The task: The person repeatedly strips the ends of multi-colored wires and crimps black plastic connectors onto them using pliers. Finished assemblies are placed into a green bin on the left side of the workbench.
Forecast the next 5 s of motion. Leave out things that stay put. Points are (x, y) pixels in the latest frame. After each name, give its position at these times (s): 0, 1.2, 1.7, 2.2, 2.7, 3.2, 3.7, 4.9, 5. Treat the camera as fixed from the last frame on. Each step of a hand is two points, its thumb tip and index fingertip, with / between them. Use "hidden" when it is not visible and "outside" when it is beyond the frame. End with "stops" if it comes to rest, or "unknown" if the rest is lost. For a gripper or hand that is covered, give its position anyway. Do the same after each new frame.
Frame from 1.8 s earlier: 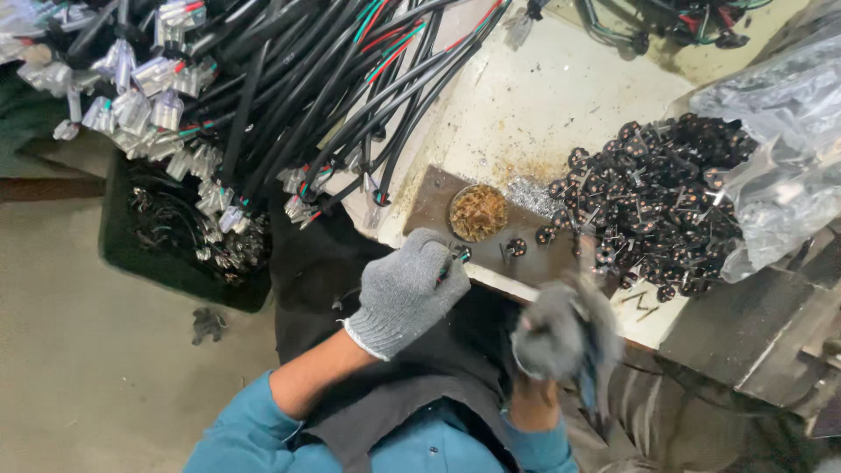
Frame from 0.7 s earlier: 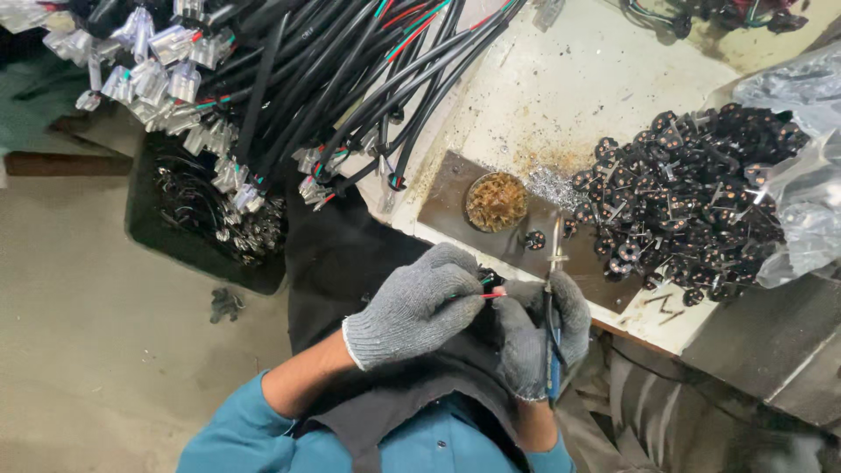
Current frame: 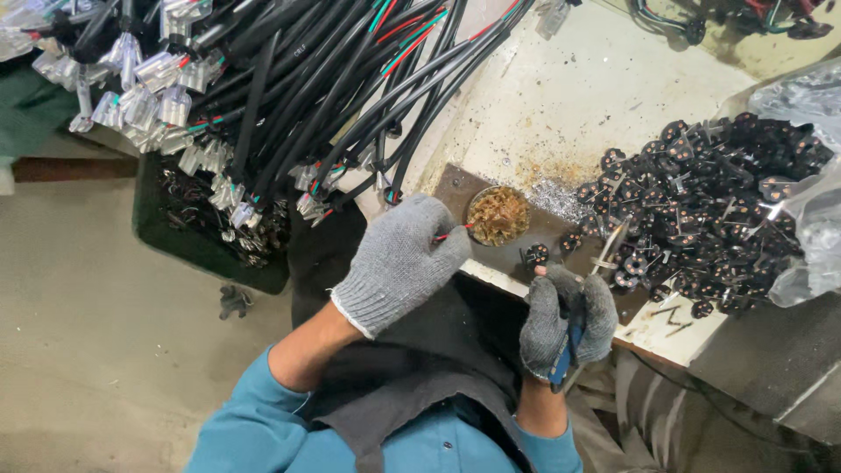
blue-handled soldering iron: (582, 315) (506, 298) (511, 292) (514, 294) (547, 339) (513, 341) (500, 338) (532, 340) (522, 339)
black cable with colored wires and round connector: (440, 239) (459, 250) (469, 262) (474, 262) (473, 262) (475, 259) stops
left hand: (470, 241)/(449, 239) (469, 250)/(459, 245) (467, 272)/(462, 257) (476, 275)/(460, 266) (478, 280)/(461, 267) (480, 277)/(465, 264) (480, 276)/(466, 262) (488, 279)/(470, 262) (487, 278)/(471, 260)
right hand: (544, 284)/(593, 281) (470, 268)/(493, 265) (494, 264)/(503, 261) (503, 259)/(510, 256) (532, 328)/(533, 302) (497, 330)/(508, 313) (486, 325)/(498, 316) (513, 321)/(520, 306) (500, 325)/(511, 309)

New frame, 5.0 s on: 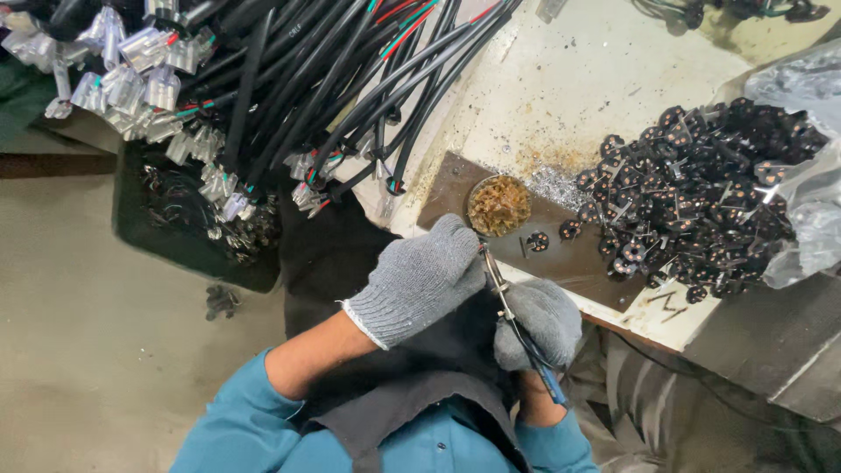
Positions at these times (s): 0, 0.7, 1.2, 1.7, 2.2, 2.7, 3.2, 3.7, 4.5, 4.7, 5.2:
blue-handled soldering iron: (519, 328) (550, 315) (553, 308) (556, 307) (702, 407) (571, 320) (578, 309) (611, 304) (502, 294) (537, 300) (511, 300)
black cable with colored wires and round connector: (477, 250) (477, 246) (477, 244) (478, 243) (479, 245) (480, 246) (486, 245) (489, 240) (478, 251) (474, 254) (450, 266)
left hand: (484, 269)/(467, 251) (483, 267)/(465, 249) (483, 266)/(468, 248) (482, 264)/(466, 247) (483, 264)/(468, 253) (482, 267)/(468, 254) (491, 266)/(474, 250) (489, 258)/(474, 243) (481, 262)/(466, 248) (474, 261)/(462, 249) (467, 275)/(444, 224)
right hand: (497, 315)/(507, 299) (525, 297)/(526, 280) (527, 298)/(526, 278) (535, 299)/(530, 278) (641, 382)/(675, 368) (566, 293)/(550, 270) (572, 294)/(563, 264) (599, 298)/(638, 270) (497, 272)/(493, 250) (511, 277)/(532, 252) (466, 285)/(498, 279)

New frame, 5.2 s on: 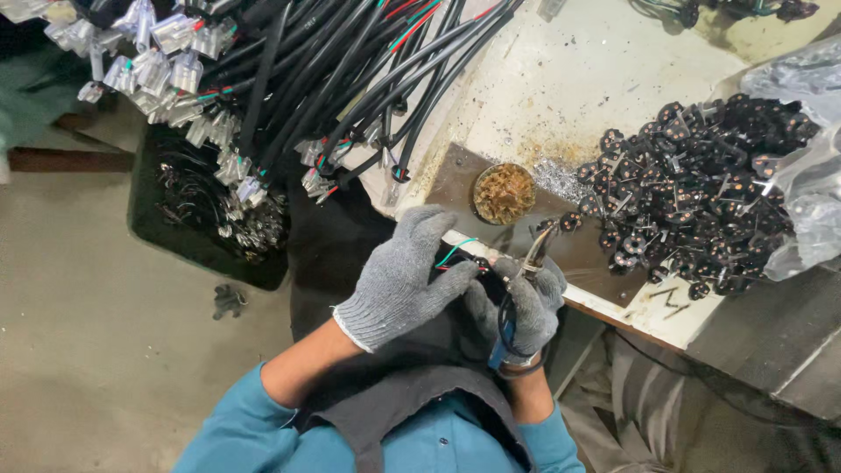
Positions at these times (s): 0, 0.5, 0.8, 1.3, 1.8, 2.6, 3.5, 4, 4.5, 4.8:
blue-handled soldering iron: (514, 296) (506, 287) (505, 284) (506, 283) (552, 323) (546, 323) stops
black cable with colored wires and round connector: (453, 260) (476, 254) (479, 253) (483, 250) stops
left hand: (470, 269)/(448, 218) (479, 264)/(477, 243) (477, 263)/(474, 244) (479, 262)/(476, 247) (483, 265)/(478, 249) (485, 267)/(480, 252) stops
right hand: (469, 281)/(500, 274) (473, 262)/(499, 253) (474, 258)/(506, 254) (478, 258)/(504, 247) (538, 307)/(534, 283) (532, 304)/(531, 288) stops

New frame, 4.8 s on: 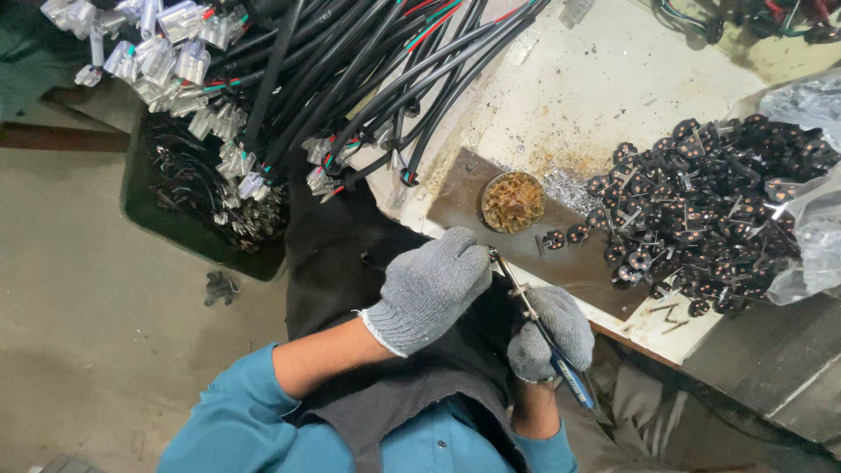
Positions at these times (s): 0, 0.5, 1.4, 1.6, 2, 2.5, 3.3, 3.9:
blue-handled soldering iron: (541, 331) (545, 329) (555, 333) (552, 330) (548, 329) (631, 341) (564, 277) (562, 285)
black cable with colored wires and round connector: (489, 255) (490, 254) (491, 255) (490, 254) (489, 254) (490, 253) (392, 269) (390, 272)
small round black connector: (555, 239) (555, 239) (555, 239) (555, 239) (555, 239) (555, 239) (551, 240) (535, 251)
right hand: (531, 310)/(530, 293) (531, 308)/(529, 293) (535, 310)/(529, 299) (536, 309)/(533, 291) (533, 307)/(529, 291) (572, 286)/(622, 290) (541, 251)/(580, 238) (540, 258)/(581, 242)

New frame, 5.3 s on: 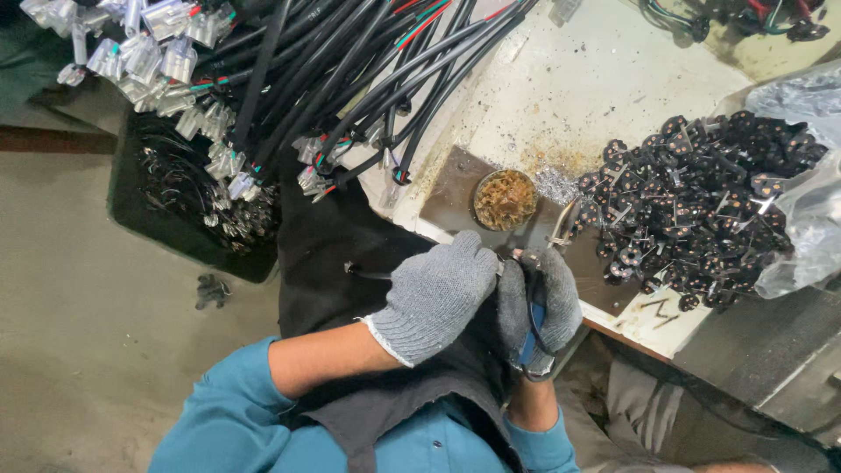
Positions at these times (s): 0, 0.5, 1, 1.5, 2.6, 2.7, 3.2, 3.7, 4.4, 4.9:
blue-handled soldering iron: (541, 289) (537, 285) (529, 283) (545, 289) (531, 300) (558, 294) (536, 289) (549, 283) (530, 285) (534, 264)
black cable with colored wires and round connector: (381, 276) (379, 271) (358, 268) (354, 269) (458, 246) (461, 246) (461, 253) (460, 258) (390, 269) outside
left hand: (485, 272)/(479, 269) (483, 275)/(482, 269) (469, 258)/(456, 253) (466, 261)/(457, 256) (461, 263)/(451, 252) (461, 262)/(450, 253) (462, 264)/(453, 253) (459, 267)/(453, 251) (398, 277)/(406, 247) outside
right hand: (512, 266)/(539, 252) (511, 262)/(533, 254) (526, 253)/(545, 244) (531, 251)/(562, 243) (504, 268)/(532, 261) (527, 260)/(552, 252) (512, 257)/(528, 251) (527, 260)/(541, 253) (516, 253)/(531, 239) (519, 232)/(536, 217)

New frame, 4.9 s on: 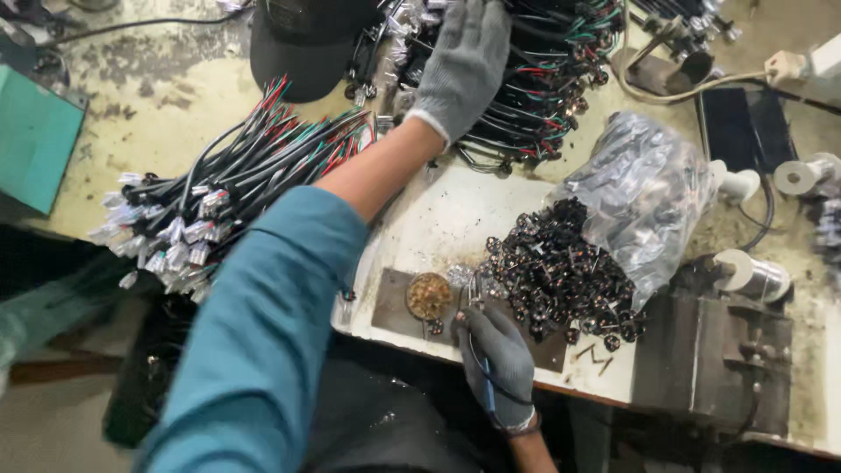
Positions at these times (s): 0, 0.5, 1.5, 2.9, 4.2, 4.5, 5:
blue-handled soldering iron: (481, 348) (537, 376) (518, 391) (508, 382) (520, 375) (497, 374) (521, 369)
black cable with colored wires and round connector: (463, 85) (483, 103) hidden hidden hidden hidden hidden
black cable with red and green wires: hidden (336, 229) (448, 381) (447, 372) (419, 356) (442, 394) (418, 333)
left hand: (510, 52)/(532, 1) (338, 224)/(330, 218) (438, 393)/(441, 385) (438, 373)/(435, 369) (422, 350)/(421, 351) (443, 385)/(444, 375) (423, 334)/(419, 335)
right hand: (461, 326)/(467, 309) (498, 364)/(501, 353) (487, 390)/(518, 359) (462, 389)/(493, 357) (492, 368)/(513, 346) (470, 384)/(487, 350) (495, 359)/(517, 340)

